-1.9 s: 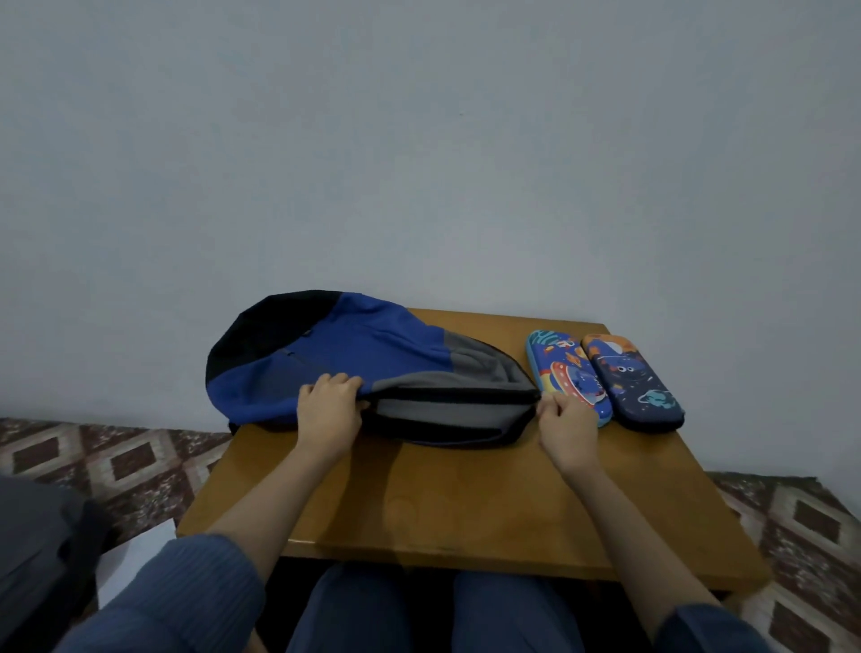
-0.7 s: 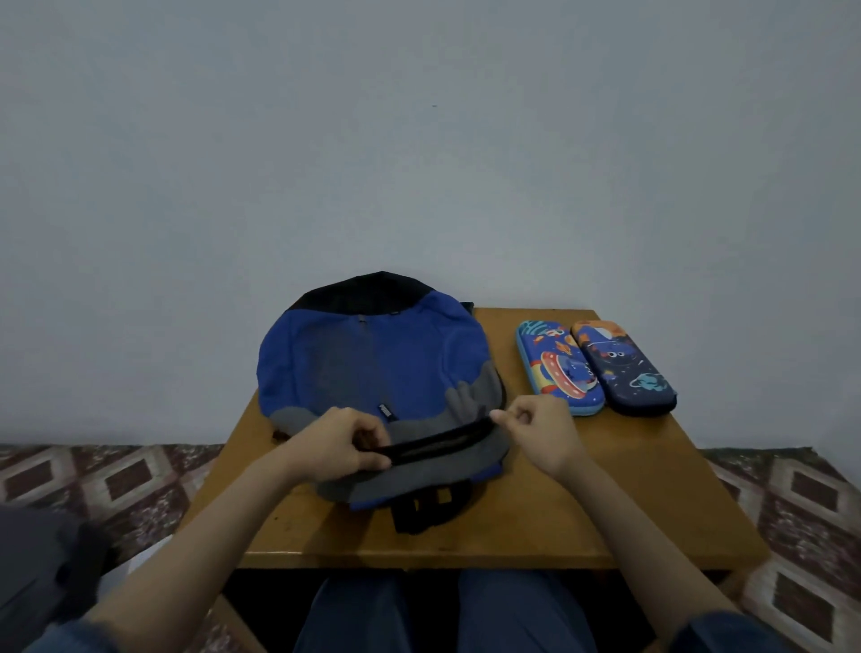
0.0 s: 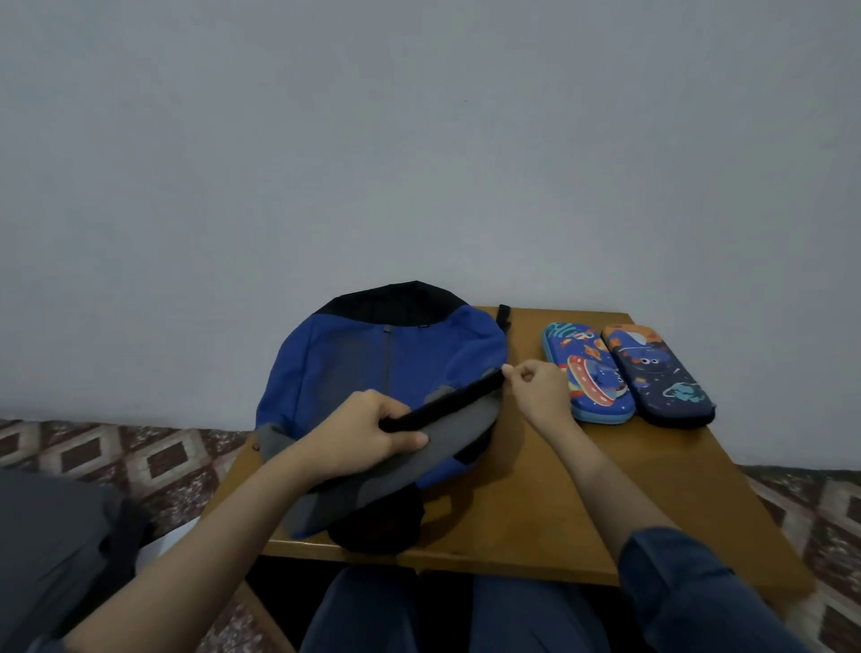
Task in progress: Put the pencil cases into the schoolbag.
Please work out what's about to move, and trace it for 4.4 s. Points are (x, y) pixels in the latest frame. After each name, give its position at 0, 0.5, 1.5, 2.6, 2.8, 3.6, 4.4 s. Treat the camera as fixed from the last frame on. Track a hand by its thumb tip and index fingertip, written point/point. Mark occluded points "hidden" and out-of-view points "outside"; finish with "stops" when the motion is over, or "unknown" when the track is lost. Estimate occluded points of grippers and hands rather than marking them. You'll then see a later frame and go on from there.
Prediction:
blue, grey and black backpack: (382, 390) (432, 395) (397, 394) (391, 407) (392, 403) (401, 401) (391, 405)
dark navy space pencil case: (657, 374) (657, 374) (657, 374) (653, 368) (654, 368) (575, 371) (445, 422)
left hand: (432, 434)/(404, 451) (512, 473)/(505, 415) (393, 363)/(393, 398) (442, 431)/(405, 403) (442, 430)/(406, 403) (410, 385)/(405, 402) (431, 386)/(403, 343)
right hand: (503, 362)/(506, 383) (584, 468)/(595, 479) (561, 419)/(568, 408) (633, 408)/(670, 373) (635, 412)/(669, 370) (590, 423)/(592, 372) (441, 454)/(437, 411)

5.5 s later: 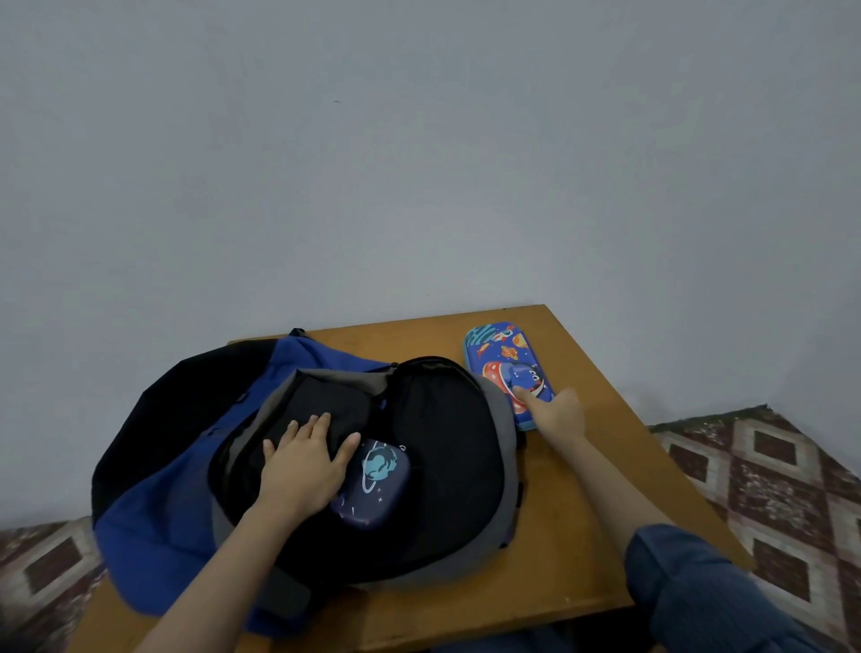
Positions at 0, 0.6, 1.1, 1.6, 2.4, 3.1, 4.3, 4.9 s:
blue, grey and black backpack: (296, 464) (299, 469) (282, 473) (293, 472) (294, 487) (308, 476) (278, 431) (245, 465)
bright blue rocket pencil case: (509, 370) (571, 355) (418, 408) (393, 409) hidden hidden hidden hidden
left hand: (354, 430)/(324, 405) (341, 429)/(327, 411) (293, 399)/(294, 374) (274, 415)/(260, 389) (454, 509)/(469, 528) (316, 578)/(315, 574) (191, 487)/(201, 482) (291, 557)/(248, 578)
right hand: (515, 388)/(543, 395) (627, 347)/(638, 352) (469, 361)/(486, 378) (404, 416)/(405, 388) (465, 333)/(449, 331) (307, 578)/(321, 614) (451, 473)/(451, 510) (410, 448)/(412, 479)

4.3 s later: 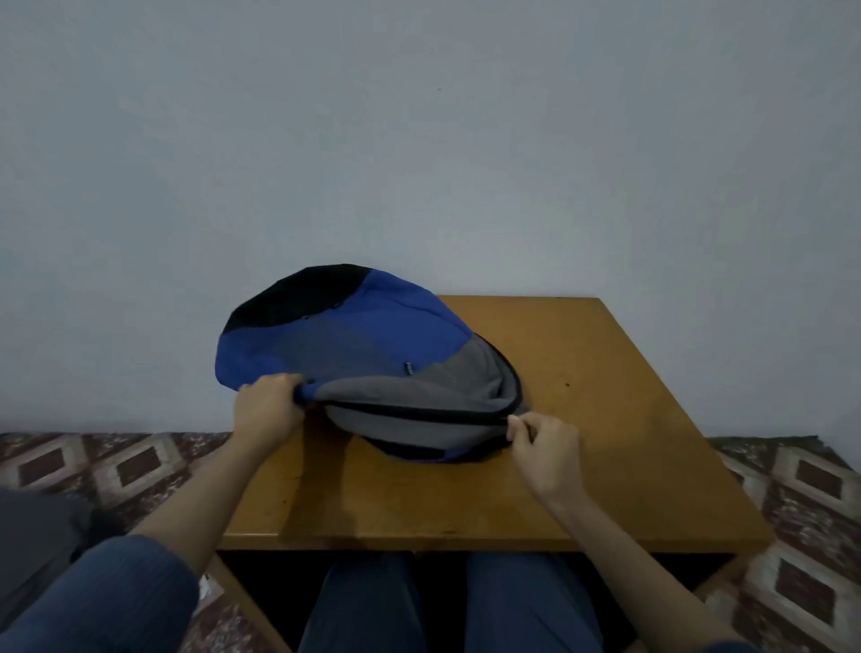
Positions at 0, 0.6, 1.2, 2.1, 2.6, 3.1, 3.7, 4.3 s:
blue, grey and black backpack: (370, 357) (346, 376) (333, 388) (386, 378) (388, 378) (392, 381) (417, 408) (433, 407)
left hand: (295, 393)/(301, 392) (376, 452)/(341, 462) (427, 444)/(418, 447) (532, 363)/(533, 362) (372, 362)/(364, 346) (386, 361)/(367, 335) (440, 394)/(398, 386) (343, 351)/(319, 358)
right hand: (511, 411)/(507, 440) (477, 387)/(476, 411) (458, 387)/(455, 401) (569, 358)/(563, 372) (368, 430)/(355, 401) (412, 464)/(387, 451) (455, 373)/(484, 394) (493, 344)/(518, 351)

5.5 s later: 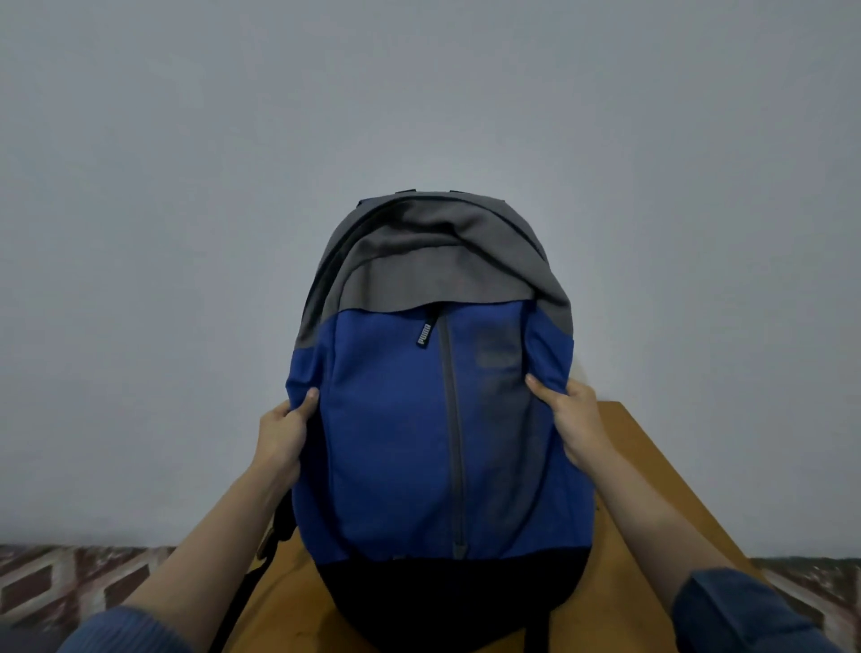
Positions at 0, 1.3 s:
blue, grey and black backpack: (437, 424) (424, 299)
left hand: (319, 389)/(330, 396) (389, 326)/(373, 302)
right hand: (524, 377)/(521, 376) (459, 325)/(464, 311)

